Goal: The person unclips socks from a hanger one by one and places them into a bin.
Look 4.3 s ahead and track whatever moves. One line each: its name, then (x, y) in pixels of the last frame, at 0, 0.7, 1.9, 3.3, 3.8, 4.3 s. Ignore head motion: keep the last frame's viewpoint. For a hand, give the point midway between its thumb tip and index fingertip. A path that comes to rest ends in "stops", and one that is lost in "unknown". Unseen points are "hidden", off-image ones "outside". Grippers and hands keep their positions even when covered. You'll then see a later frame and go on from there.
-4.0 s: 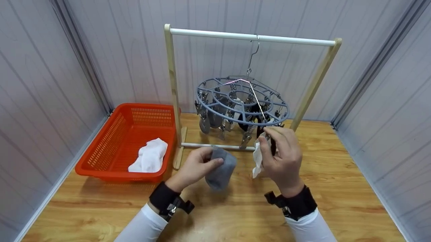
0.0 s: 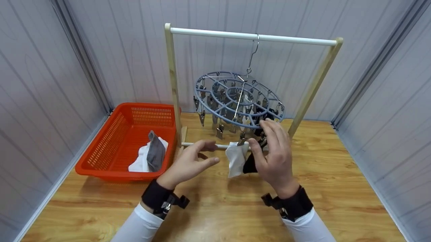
white sock: (235, 159) (220, 155) (226, 169) (227, 169) (224, 169) (212, 161)
left hand: (216, 149) (221, 152) (226, 159) (227, 162) (225, 162) (213, 154)
right hand: (254, 129) (245, 136) (234, 143) (240, 138) stops

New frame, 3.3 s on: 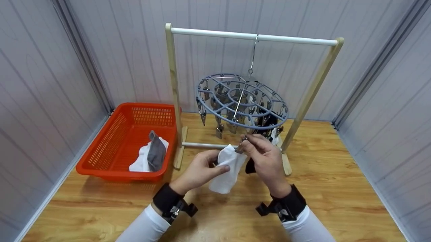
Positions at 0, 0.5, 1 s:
white sock: (227, 169) (225, 169) (212, 161)
left hand: (227, 162) (225, 162) (213, 154)

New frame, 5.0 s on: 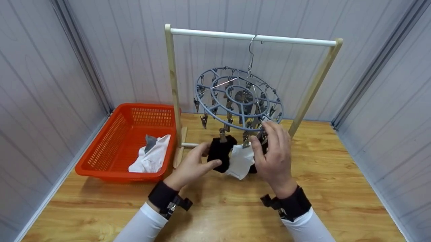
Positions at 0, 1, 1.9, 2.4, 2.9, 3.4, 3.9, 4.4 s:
black sock: (220, 154) (224, 164) (226, 167) (227, 168) (226, 169) (223, 170) (220, 170) (213, 165)
left hand: (217, 153) (222, 160) (225, 162) (226, 162) (225, 165) (224, 166) (222, 164) (216, 158)
right hand: (256, 128) (245, 139) (239, 137) (239, 138) (240, 139) (241, 139) (240, 138) (257, 132)

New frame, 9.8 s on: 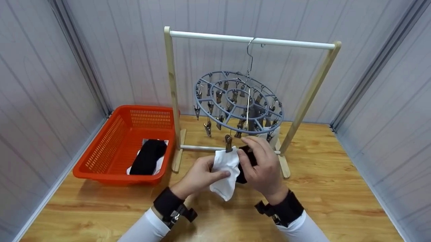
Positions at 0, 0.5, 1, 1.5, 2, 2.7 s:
white sock: (226, 173) (227, 177) (227, 176) (226, 176) (225, 177) (204, 170)
left hand: (228, 168) (229, 171) (228, 171) (228, 172) (226, 173) (206, 163)

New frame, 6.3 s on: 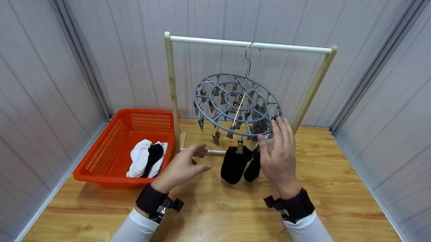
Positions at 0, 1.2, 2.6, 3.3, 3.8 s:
black sock: (234, 165) (228, 166) (223, 179) stops
left hand: (207, 155) (219, 160) (224, 173) stops
right hand: (265, 127) (249, 135) (236, 142) stops

